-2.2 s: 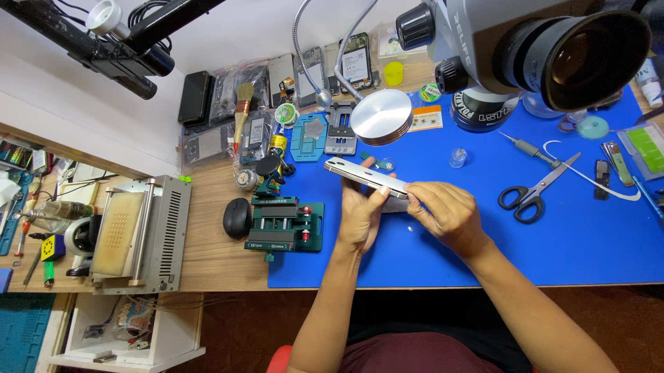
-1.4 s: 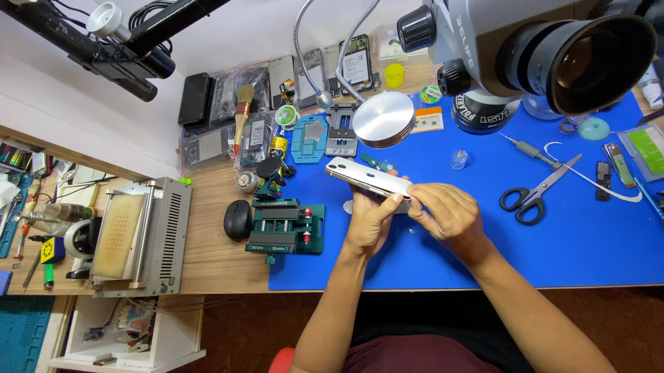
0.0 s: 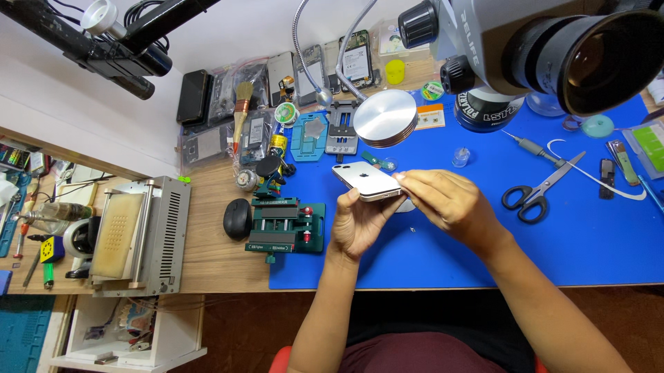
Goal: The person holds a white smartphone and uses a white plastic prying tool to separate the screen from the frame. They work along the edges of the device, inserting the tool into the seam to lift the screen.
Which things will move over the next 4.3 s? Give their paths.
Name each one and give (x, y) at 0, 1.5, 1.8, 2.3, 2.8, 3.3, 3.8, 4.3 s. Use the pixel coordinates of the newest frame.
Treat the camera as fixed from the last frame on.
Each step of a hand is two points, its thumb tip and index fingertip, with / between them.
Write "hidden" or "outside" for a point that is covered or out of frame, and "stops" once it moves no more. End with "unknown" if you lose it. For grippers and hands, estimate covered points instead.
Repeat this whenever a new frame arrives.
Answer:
white smartphone: (367, 180) (364, 182) (362, 183) (360, 186) (368, 207) (381, 180) (383, 181) (377, 182)
left hand: (356, 189)/(377, 167) (341, 189)/(379, 167) (338, 192)/(375, 169) (338, 197)/(374, 179) (327, 200)/(386, 206) (345, 205)/(335, 166) (353, 202)/(342, 168) (344, 191)/(337, 174)
right hand: (405, 188)/(398, 182) (402, 187)/(406, 186) (400, 190)/(404, 187) (409, 176)/(408, 185) (389, 173)/(374, 162) (413, 166)/(407, 156) (418, 170)/(414, 162) (410, 172)/(403, 172)

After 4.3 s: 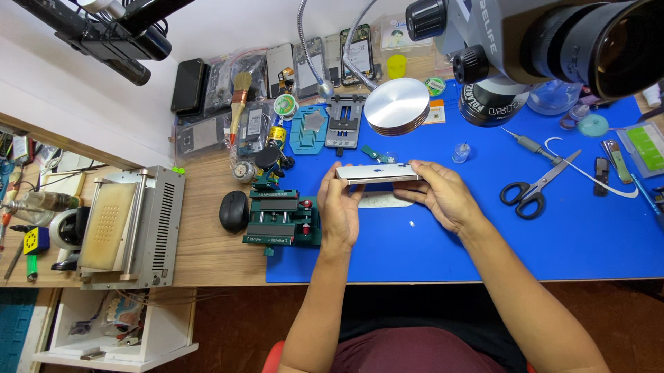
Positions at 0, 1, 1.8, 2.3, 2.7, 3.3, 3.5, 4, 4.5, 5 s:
white smartphone: (379, 173) (372, 168) (370, 173) (364, 171) (364, 176) (367, 174) (384, 170) (386, 173) (366, 167) (365, 159)
left hand: (346, 181)/(338, 165) (335, 183)/(328, 164) (330, 182)/(325, 165) (375, 181)/(319, 153) (389, 190)/(339, 165) (395, 193)/(380, 181) (406, 204)/(417, 200) (368, 163)/(356, 145) (345, 160)/(336, 149) (343, 158)/(331, 141)
right hand: (413, 164)/(405, 164) (415, 167)/(403, 154) (416, 167)/(397, 158) (404, 175)/(391, 163) (386, 188)/(376, 182) (399, 175)/(384, 170) (406, 172)/(385, 173) (401, 190)/(388, 164) (407, 179)/(396, 173) (413, 161)/(402, 161)

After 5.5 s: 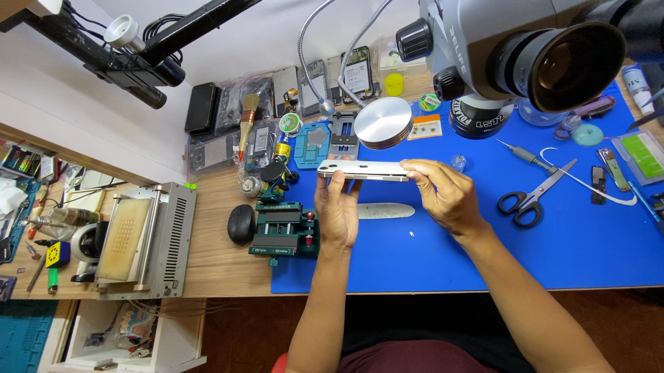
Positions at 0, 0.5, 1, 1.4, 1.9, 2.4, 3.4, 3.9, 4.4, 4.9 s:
white smartphone: (364, 170) (367, 170) (370, 176) (370, 179) (370, 181) (371, 172) (370, 180) (380, 184) (361, 176) (365, 176)
left hand: (340, 173)/(330, 155) (337, 177)/(332, 154) (341, 186)/(335, 163) (346, 188)/(336, 168) (346, 183)/(334, 167) (348, 174)/(334, 152) (354, 187)/(339, 144) (391, 197)/(360, 148) (383, 188)/(338, 159) (387, 187)/(343, 165)
right hand: (409, 170)/(405, 171) (413, 173)/(410, 172) (412, 179)/(409, 177) (409, 178)/(404, 179) (410, 180)/(404, 182) (413, 181)/(409, 182) (400, 207)/(399, 178) (400, 196)/(394, 190) (379, 189)/(374, 186) (383, 195)/(382, 192)

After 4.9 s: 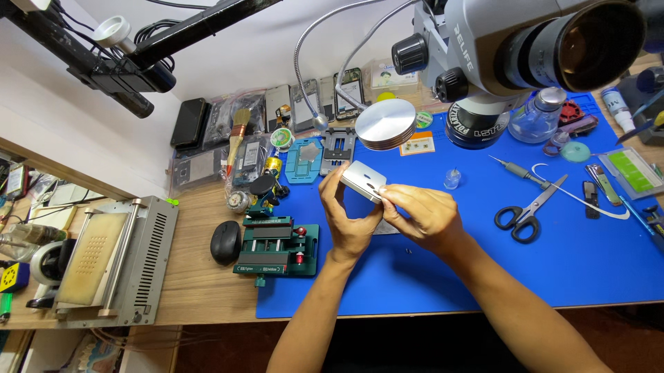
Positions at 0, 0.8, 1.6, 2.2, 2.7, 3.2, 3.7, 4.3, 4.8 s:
left hand: (385, 195)/(341, 170) (385, 197)/(338, 173) (369, 188)/(334, 161) (362, 188)/(331, 166) (356, 188)/(333, 168) (333, 182)/(317, 169) (322, 182)/(316, 168) stops
right hand: (383, 201)/(382, 197) (384, 199)/(383, 196) (390, 190)/(389, 191) (388, 187)/(389, 191) (388, 187)/(389, 191) (393, 183)/(389, 180) (399, 186)/(395, 183) (397, 186)/(399, 181) (399, 184)/(401, 179)

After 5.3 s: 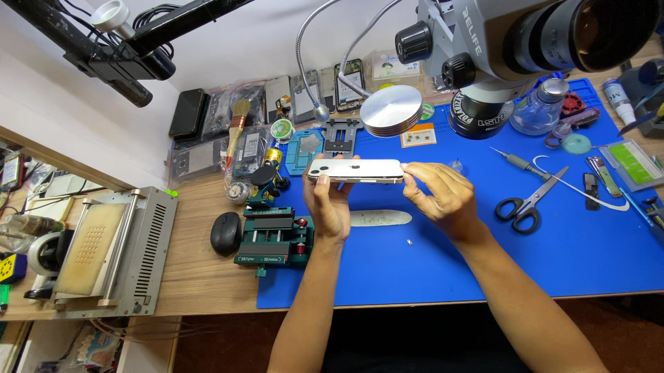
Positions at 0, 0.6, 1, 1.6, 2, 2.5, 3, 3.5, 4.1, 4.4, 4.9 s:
white smartphone: (356, 171) (351, 171) (350, 170) (356, 171) (357, 172) (354, 175) (362, 173) (363, 173) (363, 175) (361, 169) (371, 174)
left hand: (324, 177)/(321, 156) (325, 186)/(312, 156) (326, 185)/(310, 157) (327, 171)/(319, 160) (330, 176)/(320, 156) (318, 162)/(351, 160) (330, 159)/(351, 154) (338, 167)/(354, 154) (338, 166)/(363, 155) (341, 165)/(352, 141) (355, 169)/(352, 150)
right hand: (404, 175)/(405, 172) (403, 178)/(403, 172) (401, 177)/(400, 171) (405, 169)/(400, 164) (402, 174)/(395, 167) (396, 180)/(388, 175) (399, 181)/(396, 178) (398, 184)/(399, 179) (400, 184)/(402, 179) (420, 154)/(386, 166) (384, 186)/(384, 165)

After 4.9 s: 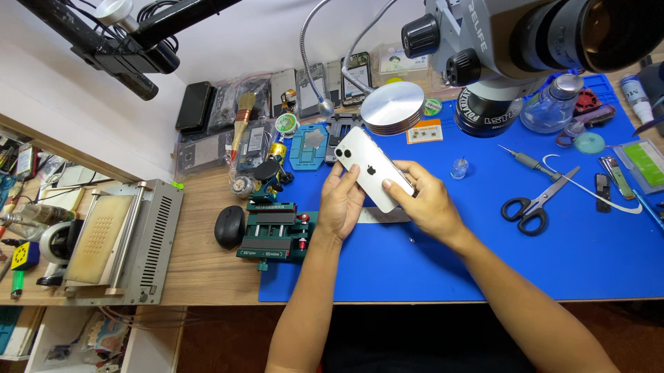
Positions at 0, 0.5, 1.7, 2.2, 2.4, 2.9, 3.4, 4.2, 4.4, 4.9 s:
left hand: (358, 165)/(355, 146) (362, 168)/(334, 144) (368, 180)/(344, 146) (365, 181)/(340, 150) (364, 181)/(340, 150) (350, 165)/(345, 146) (353, 168)/(346, 145) (349, 178)/(347, 155) stops
right hand: (386, 183)/(387, 162) (381, 186)/(377, 166) (381, 185)/(372, 170) (374, 188)/(367, 173) (376, 187)/(366, 173) (390, 177)/(378, 165) (391, 178)/(379, 165) (386, 181)/(376, 170) stops

